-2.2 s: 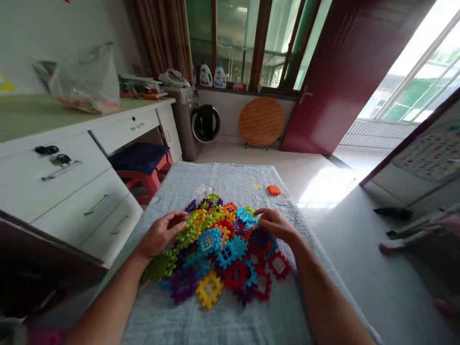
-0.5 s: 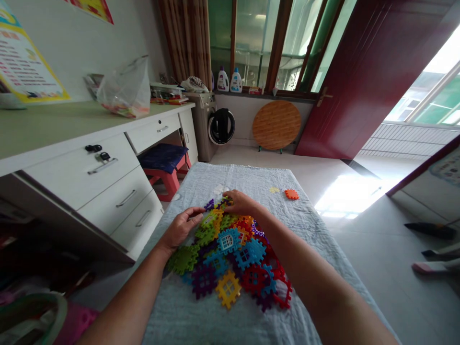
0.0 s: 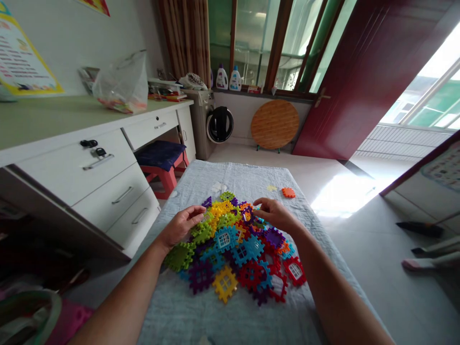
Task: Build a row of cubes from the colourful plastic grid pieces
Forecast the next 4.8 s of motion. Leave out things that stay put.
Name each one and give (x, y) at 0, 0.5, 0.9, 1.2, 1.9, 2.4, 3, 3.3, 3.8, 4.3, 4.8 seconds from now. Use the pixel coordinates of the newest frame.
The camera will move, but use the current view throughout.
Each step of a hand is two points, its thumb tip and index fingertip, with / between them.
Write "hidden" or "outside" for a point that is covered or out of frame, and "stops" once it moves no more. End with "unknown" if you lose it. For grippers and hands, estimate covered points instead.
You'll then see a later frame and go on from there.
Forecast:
solid green square tile: hidden hidden hidden (176, 260) (173, 255) (191, 224) stops
green grid tile: (180, 256) (180, 256) (180, 256) (180, 256) (180, 256) (180, 256) (172, 248) (178, 221) (184, 213) stops
green square frame tile: (242, 207) (263, 217) (262, 238) stops
left hand: (204, 215)/(206, 211) (190, 205)/(194, 202) (211, 223)/(213, 214) (210, 217)/(213, 211) (175, 267)/(183, 240) (185, 220)/(185, 213) (177, 254)/(183, 246) (183, 225)/(187, 224) (185, 219)/(193, 211) (185, 211)/(190, 200) (184, 209)/(185, 201)
right hand: (254, 212)/(253, 208) (269, 211)/(266, 207) (265, 220)/(260, 218) (268, 215)/(265, 212) (272, 211)/(268, 207) stops

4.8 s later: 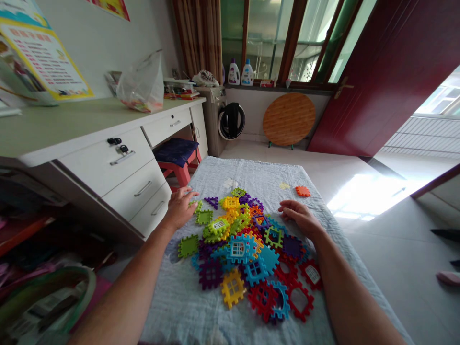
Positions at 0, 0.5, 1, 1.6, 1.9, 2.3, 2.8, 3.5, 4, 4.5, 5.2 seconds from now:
solid green square tile: (204, 218) (205, 215) (192, 218) (189, 219) (194, 204) (196, 205) (204, 180) stops
green toothed tile: (238, 194) (238, 194) (238, 194) (238, 194) (238, 194) (238, 194) (238, 194) (238, 194) (238, 194) (238, 194) (232, 207)
left hand: (197, 203)/(198, 196) (198, 220)/(207, 218) (191, 212)/(197, 208) (190, 225)/(194, 212) (194, 211)/(199, 200) (193, 213)/(199, 202) (199, 188)/(207, 179) (199, 188)/(207, 181) (201, 189)/(208, 181) (214, 184)/(220, 172) (236, 215)/(239, 210)

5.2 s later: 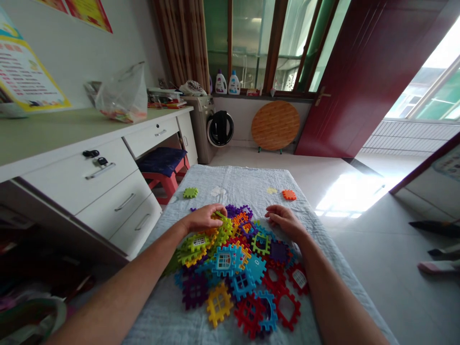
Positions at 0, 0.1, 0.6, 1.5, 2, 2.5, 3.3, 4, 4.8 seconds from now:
solid purple square tile: (279, 250) (279, 250) (279, 250) (279, 250) (279, 250) (277, 246) (284, 227) (277, 212) (267, 216)
purple square frame tile: (244, 212) (244, 212) (244, 212) (253, 215) (273, 214) (268, 216) (268, 216) (268, 216) hidden
left hand: (222, 224)/(226, 219) (221, 225)/(224, 221) (208, 216)/(207, 215) (203, 220)/(204, 216) (204, 223)/(204, 216) stops
right hand: (268, 215)/(266, 211) (268, 216)/(266, 212) (265, 228)/(262, 230) (253, 222)/(247, 216) (273, 216)/(275, 212) (279, 253)/(270, 234) (284, 220)/(286, 228) (283, 223)/(275, 208) (271, 226)/(264, 215)

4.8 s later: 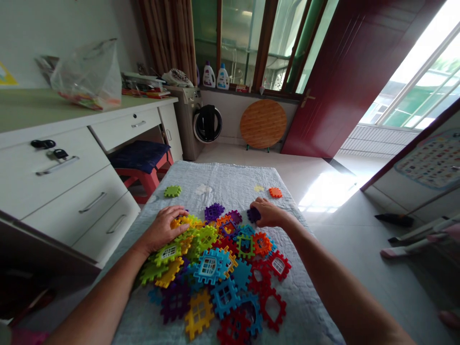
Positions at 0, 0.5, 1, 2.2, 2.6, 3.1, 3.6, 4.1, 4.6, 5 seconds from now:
solid purple square tile: (254, 215) (261, 187) (262, 191) stops
solid purple square tile: (214, 212) (214, 212) (214, 212) (213, 212) (207, 217) (207, 217) (207, 217) (207, 217) (214, 217) (244, 216)
right hand: (258, 224)/(252, 213) (264, 196)/(259, 184) (266, 188)/(262, 178) (217, 213)/(211, 205) (233, 201)/(225, 191) (263, 198)/(255, 182) (258, 198)/(252, 181) (221, 212)/(211, 207) (221, 218)/(214, 215) (245, 218)/(241, 214)

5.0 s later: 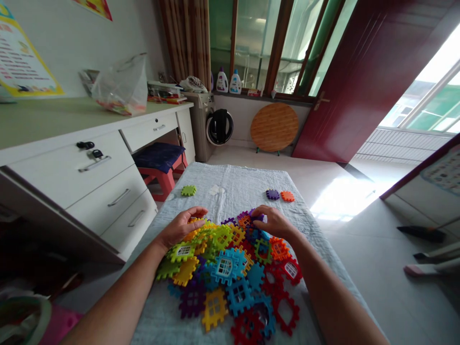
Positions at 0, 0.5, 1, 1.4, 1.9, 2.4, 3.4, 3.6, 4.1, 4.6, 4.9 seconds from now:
solid purple square tile: (257, 218) (258, 217) (267, 214) (267, 214) (256, 222) (256, 221) (263, 219) (263, 217) (263, 218) (277, 193) (275, 190)
right hand: (257, 220)/(254, 216) (264, 222)/(254, 214) (269, 215)/(269, 210) (267, 222)/(265, 207) (261, 232)/(254, 216) (259, 231)/(252, 214) (265, 225)/(260, 206) (264, 225)/(260, 206) (263, 226)/(260, 207) (278, 199)/(275, 183) (276, 197)/(272, 182)

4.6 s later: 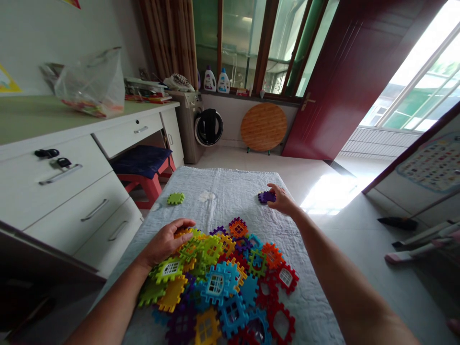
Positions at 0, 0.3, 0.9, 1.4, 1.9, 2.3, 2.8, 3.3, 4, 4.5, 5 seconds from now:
left hand: (193, 235)/(195, 226) (192, 234)/(195, 226) (193, 235)/(195, 226) (193, 235)/(196, 226) (197, 240)/(199, 229) (195, 236)/(196, 228) (195, 238)/(196, 229) (195, 239)/(195, 231) (196, 231)/(196, 225) (198, 226)/(197, 220) (196, 226)/(196, 220)
right hand: (270, 203)/(266, 187) (268, 200)/(263, 185) (267, 204)/(261, 186) (265, 203)/(262, 182) (277, 250)/(270, 234) (273, 252)/(267, 237) (273, 247)/(269, 237) (275, 250)/(270, 241) (276, 241)/(271, 235) (275, 236)/(270, 232) (275, 236)/(270, 231)

